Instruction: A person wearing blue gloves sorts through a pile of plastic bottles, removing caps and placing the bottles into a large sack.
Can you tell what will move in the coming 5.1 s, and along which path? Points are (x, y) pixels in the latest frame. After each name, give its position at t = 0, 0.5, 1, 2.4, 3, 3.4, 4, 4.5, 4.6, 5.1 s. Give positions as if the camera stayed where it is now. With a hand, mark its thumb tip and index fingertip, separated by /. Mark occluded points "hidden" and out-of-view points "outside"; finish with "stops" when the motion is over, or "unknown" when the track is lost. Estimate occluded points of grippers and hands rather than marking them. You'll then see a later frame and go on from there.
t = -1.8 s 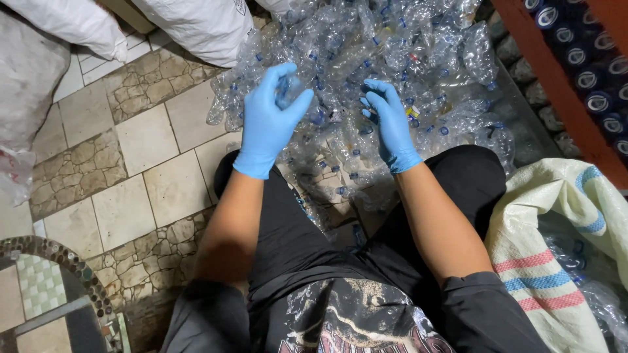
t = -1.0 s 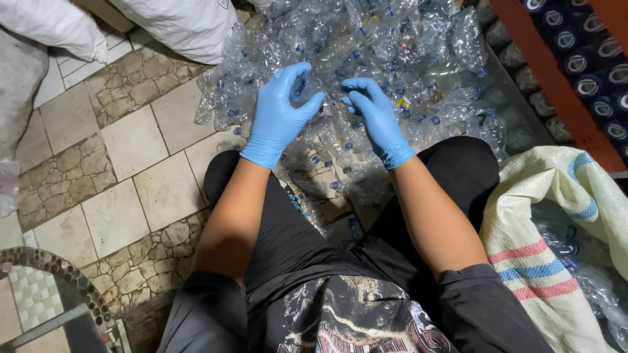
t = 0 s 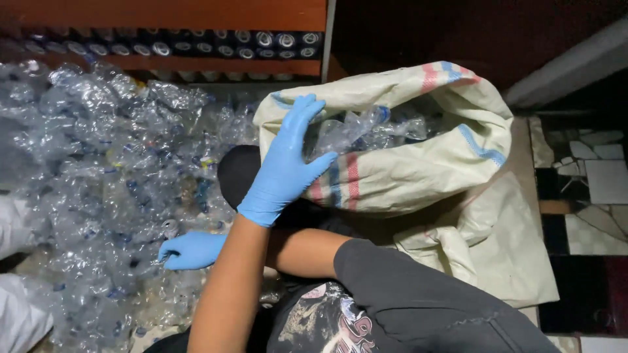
clear plastic bottle with blue neck: hidden hidden hidden hidden (81, 267) (98, 259) (127, 248) (106, 277) (103, 277) (110, 248)
left hand: (331, 159)/(323, 105) (320, 153)/(309, 106) (112, 263)/(88, 248) (114, 274)/(110, 264) (90, 262)/(114, 254) (123, 262)/(133, 250) (143, 253)/(143, 240) (134, 276)/(143, 260) (130, 282)/(144, 264) (135, 243)/(137, 246)
right hand: (279, 144)/(278, 131) (261, 158)/(260, 149) (214, 255)/(220, 250) (231, 267)/(243, 258) (115, 270)/(107, 266) (115, 257)/(94, 244) (105, 258)/(99, 237) (80, 267)/(75, 260) (78, 273)/(69, 266) (93, 257)/(85, 237)

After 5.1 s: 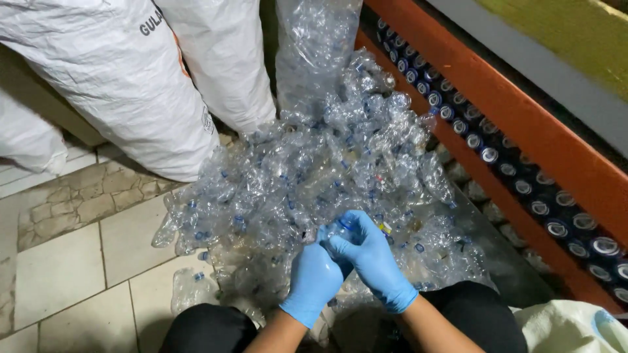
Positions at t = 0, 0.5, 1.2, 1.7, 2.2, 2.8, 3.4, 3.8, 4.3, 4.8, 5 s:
clear plastic bottle with blue neck: (335, 243) (336, 246) (338, 261) (338, 275) (335, 247) (344, 282) (340, 250) (332, 247) (345, 248) outside outside
left hand: (349, 259)/(339, 256) (346, 262)/(339, 260) (358, 278)/(359, 282) (358, 278)/(351, 293) (352, 274)/(353, 270) (356, 294)/(355, 286) (354, 277)/(356, 273) (357, 268)/(359, 255) (345, 263)/(344, 245) (323, 279)/(322, 273) (312, 269)/(307, 264)
right hand: (332, 243)/(336, 220) (331, 247)/(331, 222) (355, 238)/(320, 217) (339, 223)/(330, 228) (335, 217)/(332, 218) (376, 224)/(326, 221) (341, 201)/(333, 230) (337, 205)/(332, 228) (368, 208)/(360, 227) outside outside

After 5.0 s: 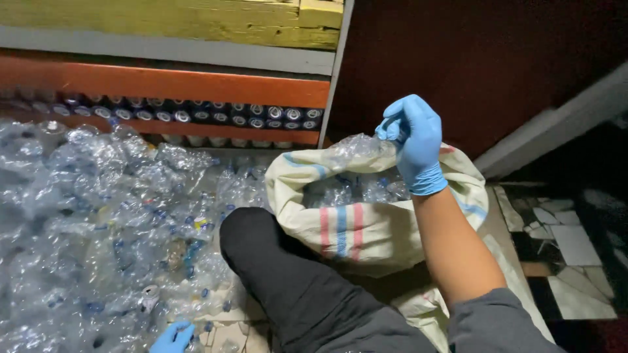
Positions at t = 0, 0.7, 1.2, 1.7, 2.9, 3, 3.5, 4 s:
small clear plastic bottle with blue neck: hidden hidden hidden hidden (162, 342) (160, 352) (190, 352) (194, 345)
left hand: (192, 326)/(189, 326) (192, 337)/(190, 339) (171, 328)/(156, 318) (95, 341)/(77, 333) (140, 325)/(156, 319) (150, 332)/(161, 323) (205, 346)/(210, 342) (211, 352)/(217, 348)
right hand: (408, 104)/(391, 114) (415, 128)/(403, 127) (293, 150)/(285, 135) (161, 295)/(169, 283) outside/(136, 344) (158, 352)/(144, 352) (167, 352)/(147, 351) outside/(184, 338)

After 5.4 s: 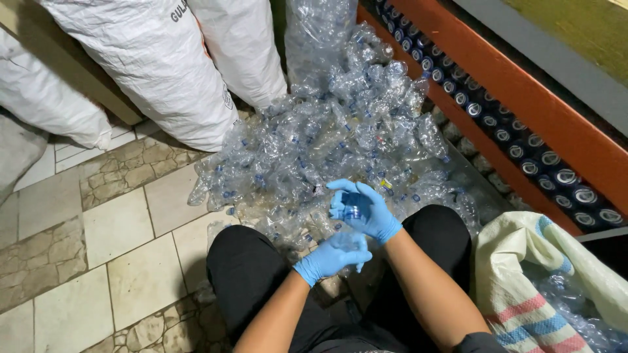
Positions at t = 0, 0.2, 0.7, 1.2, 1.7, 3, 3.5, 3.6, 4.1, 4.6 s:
small clear plastic bottle with blue neck: (349, 236) (352, 240) (347, 213) (341, 203) (342, 189) outside hidden hidden hidden hidden
left hand: (368, 258)/(361, 261) (378, 258)/(370, 260) (359, 226)/(362, 223) (365, 211)/(365, 207) (351, 211)/(359, 201) (352, 238)/(343, 220) (351, 235)/(346, 217) (355, 223)/(345, 206) (301, 164)/(292, 148) (291, 156)/(286, 143)
right hand: (359, 181)/(331, 184) (364, 180)/(342, 194) (351, 159)/(348, 180) (342, 153)/(337, 173) (351, 181)/(345, 156) outside outside outside (416, 162)/(419, 139) (364, 204)/(379, 202)

